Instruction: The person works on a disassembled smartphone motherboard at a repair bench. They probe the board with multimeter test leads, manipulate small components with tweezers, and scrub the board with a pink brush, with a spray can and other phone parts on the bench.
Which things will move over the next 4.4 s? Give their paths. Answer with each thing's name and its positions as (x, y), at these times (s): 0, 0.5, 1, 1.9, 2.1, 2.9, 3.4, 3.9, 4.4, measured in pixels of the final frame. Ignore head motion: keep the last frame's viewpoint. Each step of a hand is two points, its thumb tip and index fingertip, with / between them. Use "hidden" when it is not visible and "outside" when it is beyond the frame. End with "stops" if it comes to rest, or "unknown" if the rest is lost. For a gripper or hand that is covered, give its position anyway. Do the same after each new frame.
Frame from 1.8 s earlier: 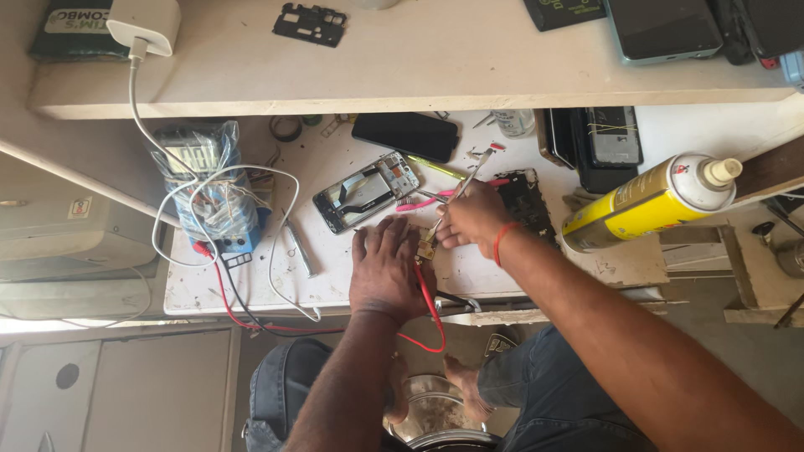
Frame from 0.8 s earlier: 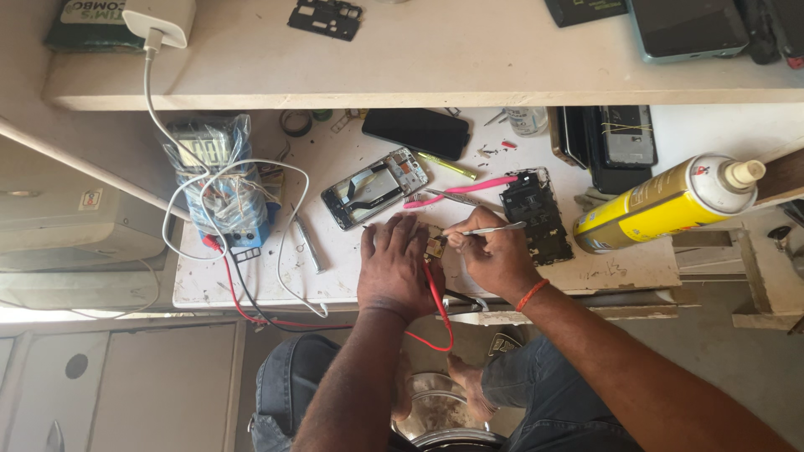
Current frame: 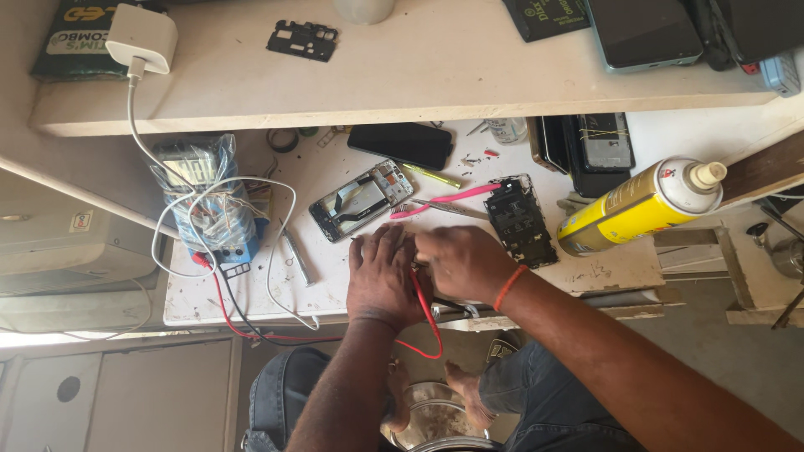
thin metal pry tool: (457, 218) (450, 189) (447, 188) (444, 190) (461, 207) (413, 211) (446, 228) (482, 248) (446, 241)
right hand: (435, 257)/(428, 251) (431, 217)/(437, 215) (430, 216)/(429, 215) (426, 213)/(426, 218) (450, 206)/(450, 203) (436, 245)/(436, 231) (471, 198)/(478, 230) (462, 245)/(464, 243) (436, 255)/(440, 226)

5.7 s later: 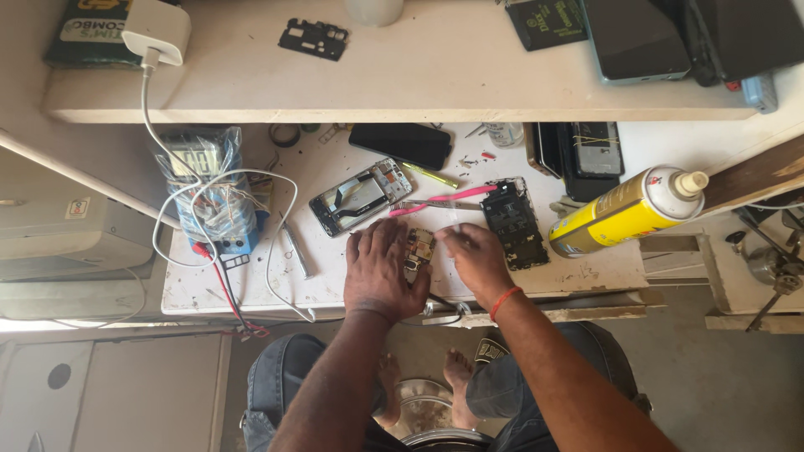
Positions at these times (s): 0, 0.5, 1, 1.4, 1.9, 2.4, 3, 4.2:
thin metal pry tool: hidden (483, 253) (489, 258) (486, 262) (489, 255) (480, 242) (465, 223) (471, 213)
black multimeter probe with lead: (441, 301) (427, 317) (423, 368) hidden hidden hidden hidden hidden
left hand: (425, 270)/(401, 223) (420, 270)/(409, 233) (419, 254)/(414, 244) (423, 260)/(419, 246) (424, 263)/(419, 253) (426, 265)/(424, 251) stops
right hand: (440, 232)/(438, 237) (501, 218)/(479, 237) (471, 260)/(479, 256) (469, 263)/(466, 247) (468, 258)/(462, 250) (466, 248)/(461, 245) (461, 232)/(454, 233) (458, 224)/(455, 225)

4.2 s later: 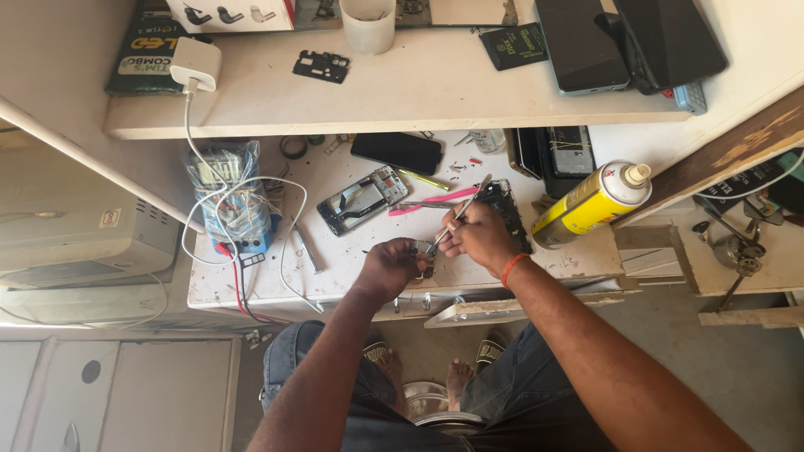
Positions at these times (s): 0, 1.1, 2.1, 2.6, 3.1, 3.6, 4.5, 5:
thin metal pry tool: (461, 212) (461, 210) (445, 218) (465, 223) (440, 215) (464, 221) (462, 218) (452, 220)
left hand: (424, 265)/(425, 251) (424, 263)/(424, 251) (422, 245)/(424, 252) stops
right hand: (450, 222)/(447, 223) (439, 230)/(441, 230) (434, 233)/(431, 232) (446, 237)/(445, 235) (431, 237)/(430, 237) (445, 239)/(444, 238) (442, 228)/(441, 239) (432, 235)/(432, 241)

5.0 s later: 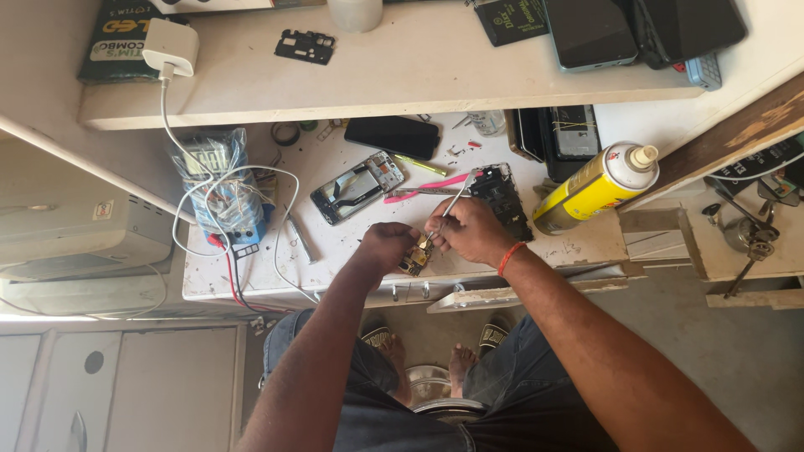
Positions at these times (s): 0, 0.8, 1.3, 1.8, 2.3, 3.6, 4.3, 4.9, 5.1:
thin metal pry tool: (450, 207) (461, 211) (459, 215) (460, 214) (451, 209) (428, 215) (456, 212) (444, 214) (441, 210)
right hand: (429, 222)/(430, 228) (440, 217)/(438, 228) (443, 214)/(440, 229) (437, 224)/(434, 231) (430, 223)/(429, 230) (412, 234)/(415, 232) (438, 221)/(436, 231) (424, 228)/(429, 236) (418, 231)/(424, 229)

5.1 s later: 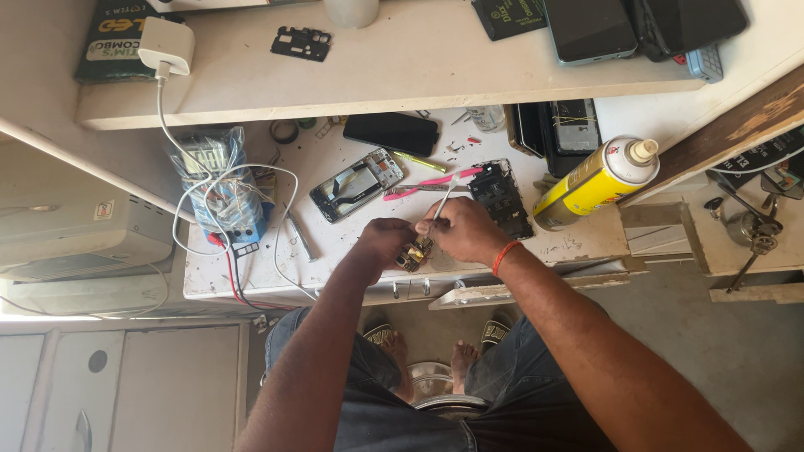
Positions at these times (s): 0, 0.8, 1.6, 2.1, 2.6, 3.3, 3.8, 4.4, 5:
small phone motherboard: (413, 252) (412, 243) (415, 239) stops
thin metal pry tool: (441, 207) hidden hidden hidden (446, 263) (434, 263) (436, 268) (441, 256) (474, 212)
small gold shield cover: hidden hidden (407, 252) (409, 250) (410, 249) (410, 248) (409, 248) (432, 231) (455, 213)
left hand: (417, 233)/(418, 233) (409, 219)/(416, 227) stops
right hand: (417, 228)/(424, 226) (445, 215)/(436, 214) (421, 263)/(419, 256) (424, 268)/(418, 254) (431, 257)/(433, 253) (421, 262)/(418, 242) (420, 262)/(415, 250) (423, 251)/(421, 241) (454, 218)/(453, 212)

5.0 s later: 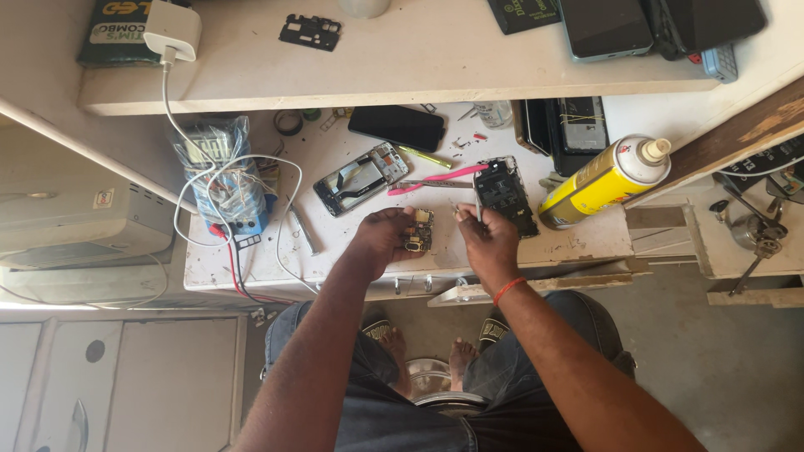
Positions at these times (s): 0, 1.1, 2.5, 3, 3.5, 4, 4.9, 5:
thin metal pry tool: (479, 208) (448, 211) (479, 210) (501, 224) (520, 239) (486, 251) (484, 260) (484, 259)
left hand: (411, 209)/(416, 218) (413, 227)/(413, 214) (400, 250)/(392, 248) (406, 248)/(391, 245) stops
right hand: (459, 215)/(457, 208) (439, 233)/(443, 242) (462, 223)/(466, 242) (486, 234)/(474, 249) (525, 233)/(486, 238) (454, 247)/(450, 240) (450, 253)/(446, 248) (451, 251)/(448, 246)

